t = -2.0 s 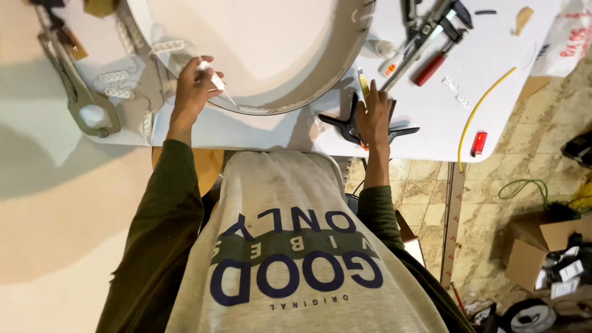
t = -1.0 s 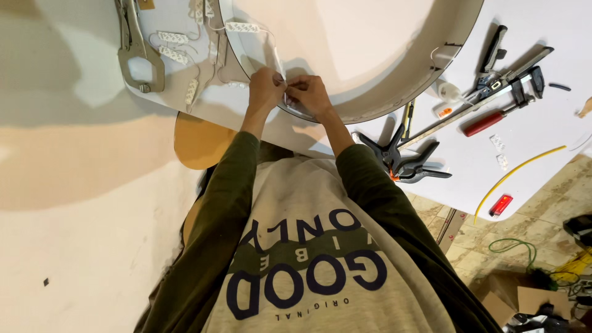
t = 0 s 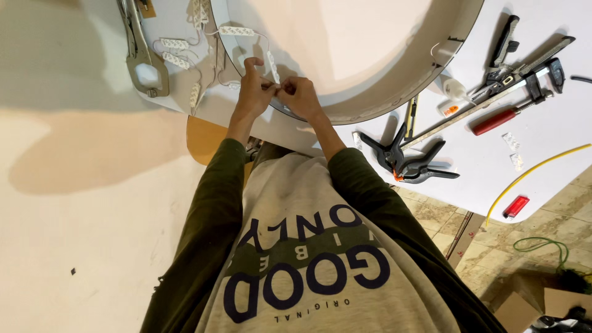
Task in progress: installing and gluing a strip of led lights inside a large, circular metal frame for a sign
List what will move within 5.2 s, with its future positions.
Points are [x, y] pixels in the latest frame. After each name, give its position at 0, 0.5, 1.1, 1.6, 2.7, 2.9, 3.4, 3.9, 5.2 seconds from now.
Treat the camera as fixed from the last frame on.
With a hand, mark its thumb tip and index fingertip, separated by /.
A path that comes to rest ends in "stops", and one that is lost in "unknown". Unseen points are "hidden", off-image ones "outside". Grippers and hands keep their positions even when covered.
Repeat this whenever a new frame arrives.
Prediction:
white LED module strip: [237, 31] [237, 33] [243, 31] [242, 32] [247, 34] [242, 34] [230, 33] [245, 65] [238, 101]
large circular metal sign frame: [346, 42] [346, 42] [346, 42] [346, 42] [346, 42] [346, 42] [313, 46] [291, 53] [269, 92]
left hand: [276, 87]/[263, 66] [279, 86]/[281, 73] [280, 86]/[270, 65] [282, 88]/[276, 65] [280, 103]/[280, 73] [253, 81]/[265, 69] [261, 76]/[266, 67] [279, 112]/[281, 106] [293, 115]/[292, 107]
right hand: [279, 91]/[283, 95] [285, 92]/[289, 96] [281, 89]/[281, 91] [290, 94]/[288, 93] [290, 87]/[289, 92] [301, 80]/[297, 82] [309, 119]/[291, 110] [323, 138]/[316, 124] [289, 127]/[285, 121]

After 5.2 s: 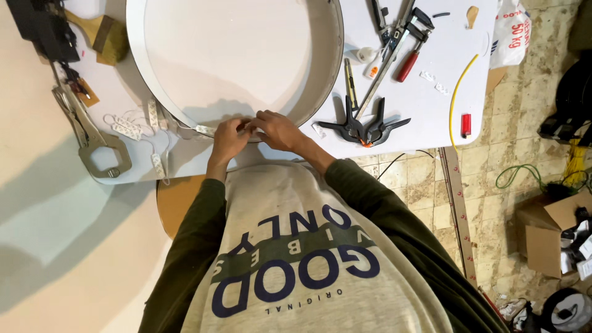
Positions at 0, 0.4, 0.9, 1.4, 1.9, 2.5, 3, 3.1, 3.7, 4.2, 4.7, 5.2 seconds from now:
large circular metal sign frame: [235, 46] [235, 46] [235, 46] [235, 46] [235, 46] [235, 46] [235, 46] [235, 46] [235, 46] [235, 80] [230, 67] [224, 57]
left hand: [258, 124]/[253, 121] [247, 126]/[245, 122] [244, 130]/[243, 127] [241, 129]/[242, 127] [240, 124]/[243, 122] [240, 127]/[244, 125] [245, 128]/[246, 125] [244, 127]/[245, 125] [257, 137]/[249, 127] [252, 125]/[256, 120] [251, 129]/[250, 132] [259, 135]/[259, 135]
right hand: [258, 134]/[253, 129] [246, 131]/[250, 127] [249, 131]/[251, 132] [248, 132]/[248, 128] [247, 130]/[246, 124] [247, 133]/[248, 128] [248, 134]/[247, 132] [249, 132]/[248, 130] [361, 93]/[360, 87] [278, 137]/[274, 120] [271, 137]/[271, 130] [271, 134]/[270, 126]

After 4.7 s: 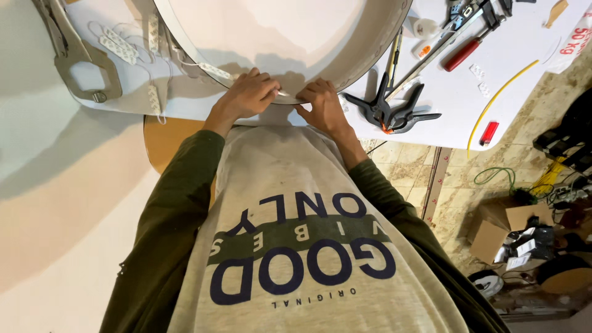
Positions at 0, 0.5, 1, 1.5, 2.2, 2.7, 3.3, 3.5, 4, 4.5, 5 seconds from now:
white LED module strip: [215, 71] [212, 60] [211, 47] [212, 50] [218, 52] [219, 49] [222, 44] stops
large circular metal sign frame: [282, 30] [278, 19] [276, 10] [277, 14] [276, 14] [275, 11] [273, 1] stops
left hand: [276, 93]/[273, 95] [280, 98]/[279, 96] [281, 89]/[277, 88] [278, 96]/[276, 92] [285, 102]/[280, 99] [289, 99]/[283, 97] [292, 97]/[286, 95] stops
right hand: [295, 107]/[298, 99] [296, 105]/[298, 95] [296, 101]/[297, 92] [296, 102]/[298, 97] [295, 100]/[299, 99] [297, 100]/[299, 99] [299, 98]/[301, 97] stops

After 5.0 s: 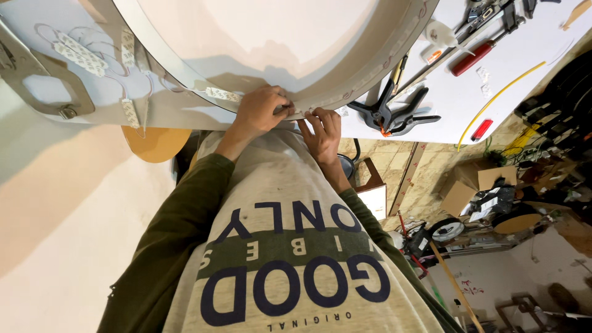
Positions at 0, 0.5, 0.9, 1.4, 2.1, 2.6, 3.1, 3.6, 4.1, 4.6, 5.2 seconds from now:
white LED module strip: [223, 94] [222, 95] [223, 96] [224, 96] [217, 90] [99, 55] stops
large circular metal sign frame: [276, 37] [276, 38] [277, 40] [277, 40] [282, 44] [290, 52] [303, 19] [313, 0] outside outside outside
left hand: [293, 113]/[288, 107] [293, 113]/[287, 108] [292, 115]/[287, 110] [284, 127]/[286, 116] [287, 124]/[285, 112] [241, 111]/[227, 115] [140, 1]/outside outside outside outside outside
right hand: [301, 115]/[306, 115] [300, 116]/[306, 115] [301, 117]/[306, 116] [299, 119]/[305, 117] [294, 134]/[296, 113] [358, 98]/[359, 94] [296, 144]/[292, 129] [252, 125]/[226, 108] outside outside outside

